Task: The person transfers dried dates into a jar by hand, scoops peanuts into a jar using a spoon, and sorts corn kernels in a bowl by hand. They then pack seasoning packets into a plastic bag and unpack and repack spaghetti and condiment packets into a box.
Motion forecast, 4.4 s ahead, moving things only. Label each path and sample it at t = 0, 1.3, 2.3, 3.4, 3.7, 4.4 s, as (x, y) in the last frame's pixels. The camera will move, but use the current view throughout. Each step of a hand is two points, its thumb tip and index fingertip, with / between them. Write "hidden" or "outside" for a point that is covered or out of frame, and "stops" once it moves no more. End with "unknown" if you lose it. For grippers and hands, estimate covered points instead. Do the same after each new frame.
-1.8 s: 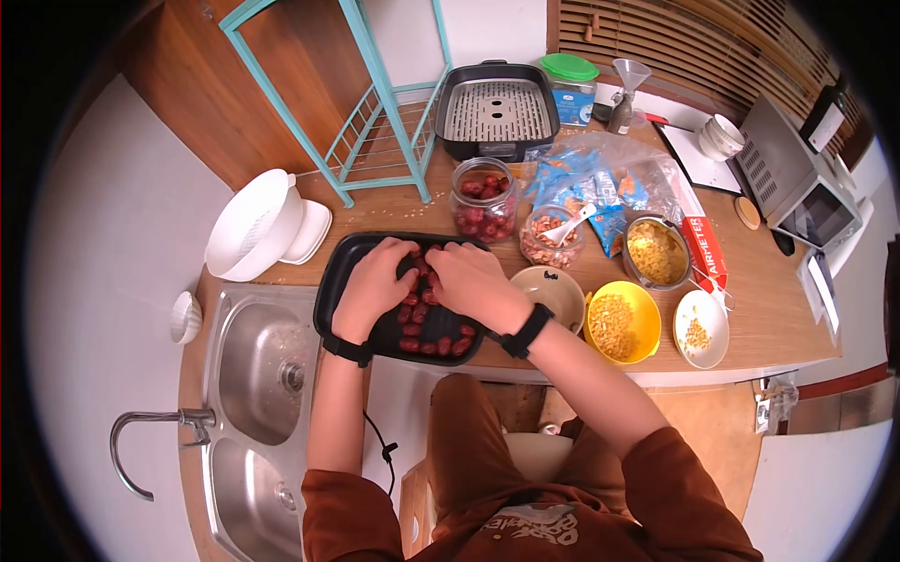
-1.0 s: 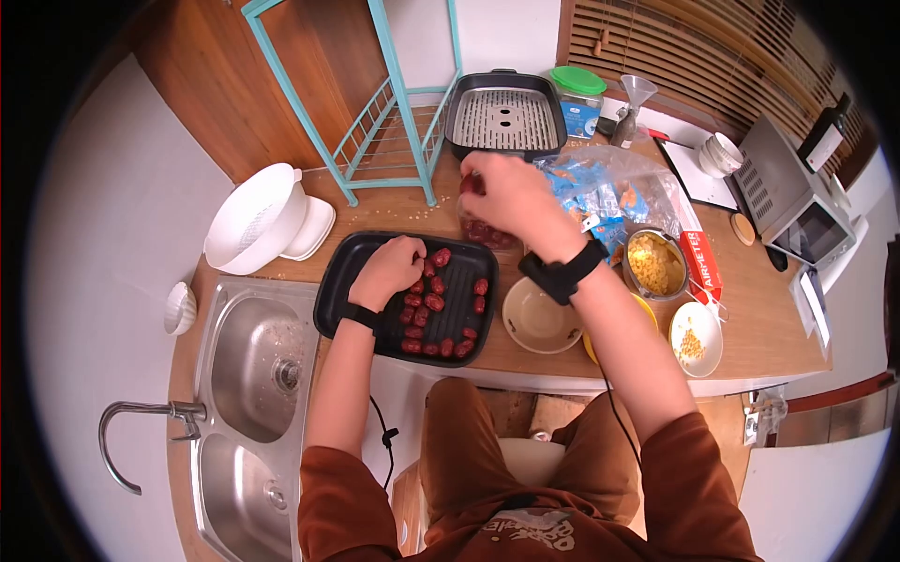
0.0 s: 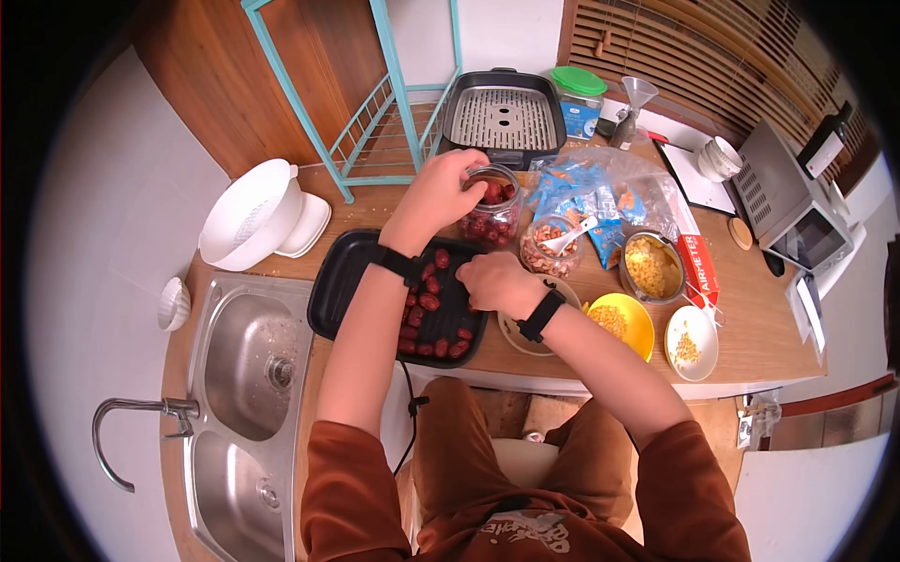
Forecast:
left hand: (483, 182)/(482, 165) (414, 294)/(411, 273) (428, 246)/(423, 226) (485, 179)/(494, 157) (463, 212)/(468, 184) (406, 308)/(412, 293)
right hand: (477, 289)/(474, 287) (436, 257)/(433, 243) (463, 272)/(456, 266) (474, 314)/(475, 308) (473, 304)/(474, 306) (469, 311)/(469, 304)

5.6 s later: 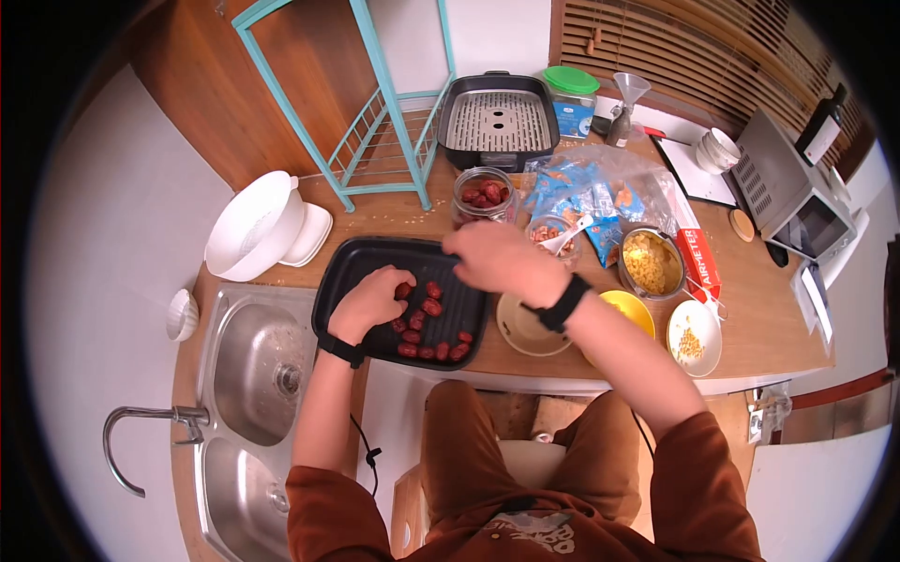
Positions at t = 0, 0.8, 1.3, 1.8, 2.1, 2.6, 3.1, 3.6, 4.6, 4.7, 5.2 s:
dried red date: (432, 306) (432, 306) (432, 306) (432, 306) (439, 305) (451, 302) (471, 187) hidden hidden hidden hidden
dried red date: (416, 320) (416, 320) (416, 320) (416, 320) (416, 320) (416, 320) (416, 320) (413, 325) (491, 189) hidden hidden
dried red date: (398, 325) (398, 325) (398, 325) (396, 322) (390, 299) (448, 182) hidden hidden hidden hidden hidden
dried red date: (406, 350) (406, 350) (406, 350) (406, 350) (406, 350) (406, 350) (406, 350) (418, 298) (451, 172) hidden hidden
dried red date: (458, 351) (458, 351) (458, 351) (458, 351) (458, 351) (458, 351) (458, 351) (458, 351) (458, 351) (458, 351) (455, 306)
dried red date: (433, 289) (456, 232) (473, 191) hidden hidden hidden hidden hidden hidden hidden hidden
dried red date: (404, 291) (469, 177) hidden hidden hidden hidden hidden hidden hidden hidden hidden
left hand: (403, 305)/(409, 284) (472, 192)/(472, 169) (386, 289)/(386, 267) (393, 337)/(400, 315) (394, 312)/(400, 297) (457, 192)/(459, 170) (389, 330)/(393, 310) (410, 353)/(398, 341) (452, 186)/(454, 164) (455, 187)/(454, 159) (407, 340)/(420, 322)
right hand: (463, 268)/(458, 253) (466, 293)/(464, 293) (478, 203)/(476, 194) (434, 300)/(424, 287) (445, 315)/(438, 308) (462, 311)/(459, 301) (475, 193)/(467, 175) (423, 328)/(416, 320) (502, 199)/(493, 181) (491, 219)/(484, 199) (458, 351)/(457, 348)

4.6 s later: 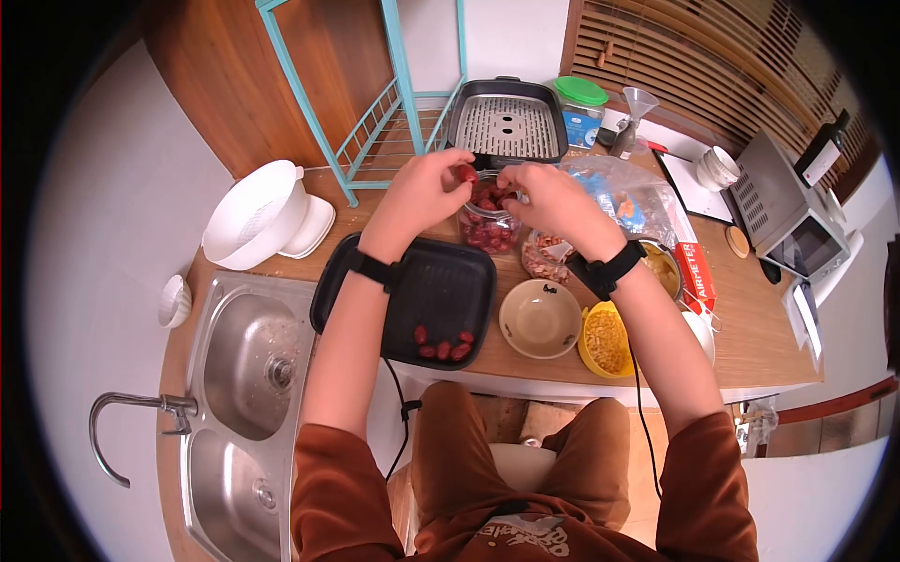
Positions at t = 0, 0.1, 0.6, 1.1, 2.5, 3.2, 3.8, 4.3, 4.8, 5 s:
dried red date: (427, 351) (427, 351) (427, 351) (427, 351) (427, 351) (430, 344) (450, 189) hidden hidden hidden
dried red date: (443, 350) (443, 350) (443, 350) (443, 350) (443, 350) (443, 350) (469, 298) (495, 246) hidden hidden
dried red date: (460, 351) (460, 351) (460, 306) (460, 251) hidden hidden hidden hidden hidden hidden
dried red date: (465, 337) (465, 337) (465, 337) (465, 337) hidden (492, 204) hidden hidden hidden hidden
left hand: (466, 186)/(469, 165) (468, 188)/(469, 160) (410, 338)/(423, 321) (414, 342)/(422, 331) (437, 323)/(438, 301) (430, 352)/(429, 343) (451, 202)/(453, 187) (434, 212)/(434, 187) (461, 313)/(463, 287) (479, 333)/(478, 309)
right hand: (514, 202)/(506, 184) (502, 221)/(497, 202) (459, 351)/(459, 348) (464, 258)/(469, 246) (469, 338)/(466, 330) (499, 219)/(495, 201) (448, 349)/(450, 350) (503, 252)/(499, 247) (512, 184)/(515, 171) (540, 193)/(548, 177)

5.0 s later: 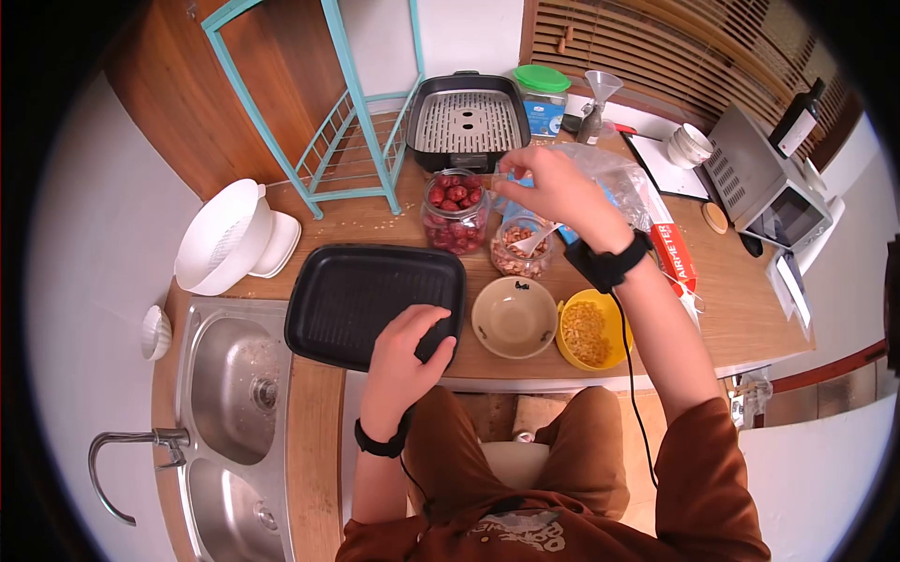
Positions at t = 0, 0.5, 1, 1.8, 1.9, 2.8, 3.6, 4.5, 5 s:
small clear peanut jar: (522, 249) (522, 249) (521, 247) (520, 250) (520, 249) (540, 235) (481, 415) (492, 406) (484, 369)
white soup spoon: (537, 239) (537, 239) (539, 241) (532, 246) (532, 245) (585, 236) (515, 425) (536, 413) (562, 345)
left hand: (450, 340)/(446, 316) (483, 333)/(474, 309) (503, 271)/(488, 238) (507, 245)/(510, 233) (507, 244)/(510, 232) (488, 223)/(514, 218) (435, 402)/(461, 375) (443, 402)/(472, 376) (442, 367)/(458, 336)
right hand: (501, 189)/(508, 171) (562, 246)/(572, 221) (551, 221)/(558, 224) (532, 234)/(538, 231) (532, 233)/(536, 227) (579, 224)/(570, 203) (530, 404)/(520, 384) (567, 387)/(551, 393) (618, 323)/(600, 327)

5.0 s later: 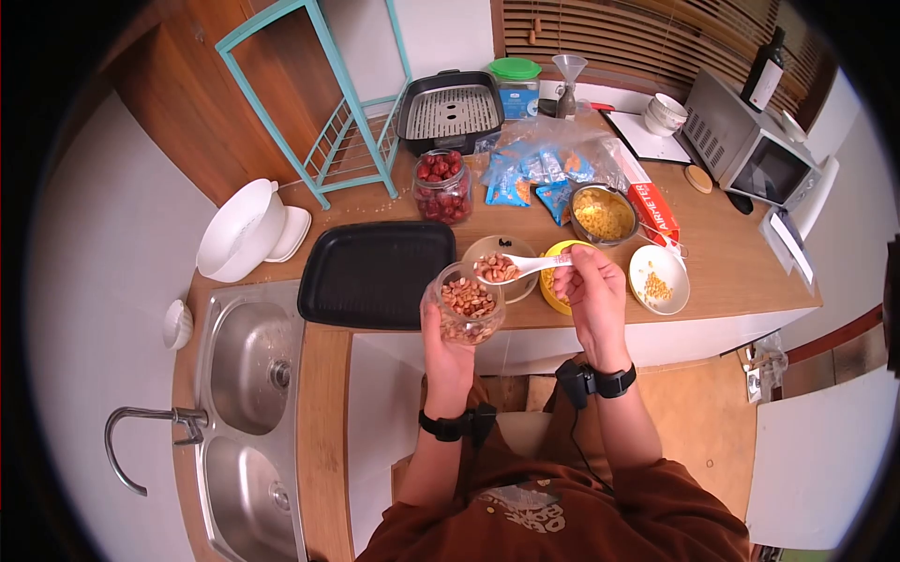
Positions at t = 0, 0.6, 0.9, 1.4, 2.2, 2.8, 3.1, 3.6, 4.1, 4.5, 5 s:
small clear peanut jar: (465, 303) (448, 308) (457, 318) (471, 337) (443, 310) (441, 322) (462, 327) (468, 329) (457, 325) stops
white soup spoon: (523, 264) (532, 257) (512, 295) (490, 336) (522, 267) (535, 259) (487, 314) (492, 331) (502, 302) (529, 268) (518, 296)
left hand: (428, 305)/(443, 281) (406, 313)/(422, 290) (427, 316)/(425, 290) (438, 332)/(445, 300) (402, 314)/(421, 289) (399, 325)/(418, 298) (425, 327)/(427, 298) (438, 334)/(433, 300) (422, 329)/(426, 301) (416, 329)/(422, 302) (417, 328)/(417, 300)
right hand: (580, 250)/(563, 254) (552, 263)/(547, 259) (556, 289)/(544, 286) (516, 321)/(504, 324) (574, 257)/(558, 259) (567, 268)/(559, 262) (514, 333)/(511, 321) (521, 315)/(509, 318) (555, 284)/(541, 287) (559, 266)/(547, 265) (563, 295)/(554, 287)

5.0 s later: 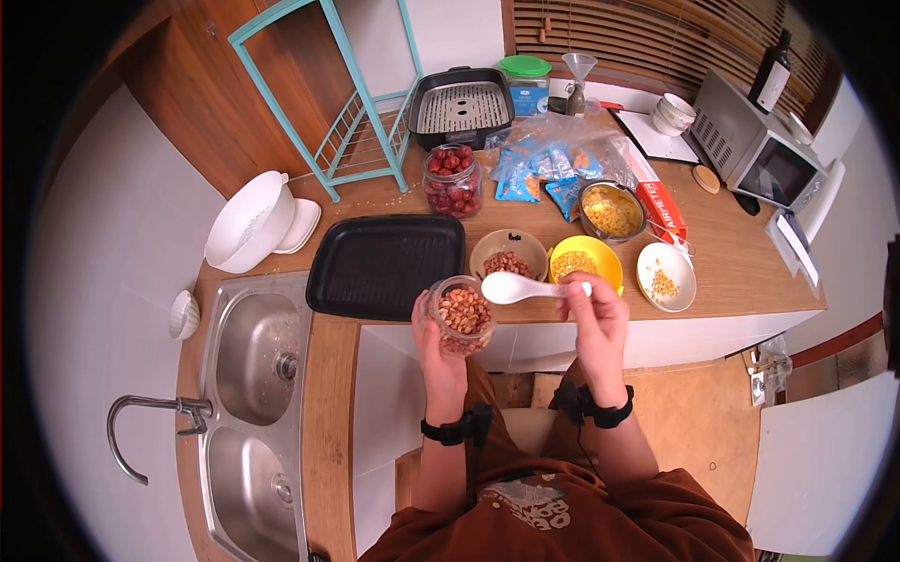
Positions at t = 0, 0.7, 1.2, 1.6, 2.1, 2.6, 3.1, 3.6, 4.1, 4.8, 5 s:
white soup spoon: (529, 288) (499, 319) (509, 298) (530, 264) (504, 303) (492, 320) (497, 308) (521, 267) (536, 253) (487, 314) (493, 322)
left hand: (427, 319)/(427, 292) (448, 323)/(443, 292) (436, 323)/(448, 296) (425, 325)/(435, 297) (427, 323)/(432, 295) (434, 323)/(434, 294) (433, 322)/(436, 296) (417, 322)/(427, 295) (412, 325)/(423, 298) (437, 325)/(433, 294) (433, 325)/(431, 294)
right hand: (573, 287)/(563, 279) (530, 300)/(517, 307) (563, 282)/(547, 284) (554, 267)/(546, 263) (538, 308)/(529, 302) (512, 315)/(505, 315) (535, 288)/(519, 295) (570, 257)/(555, 258) (576, 259)/(563, 253) (505, 318)/(505, 311) (515, 299)/(505, 305)

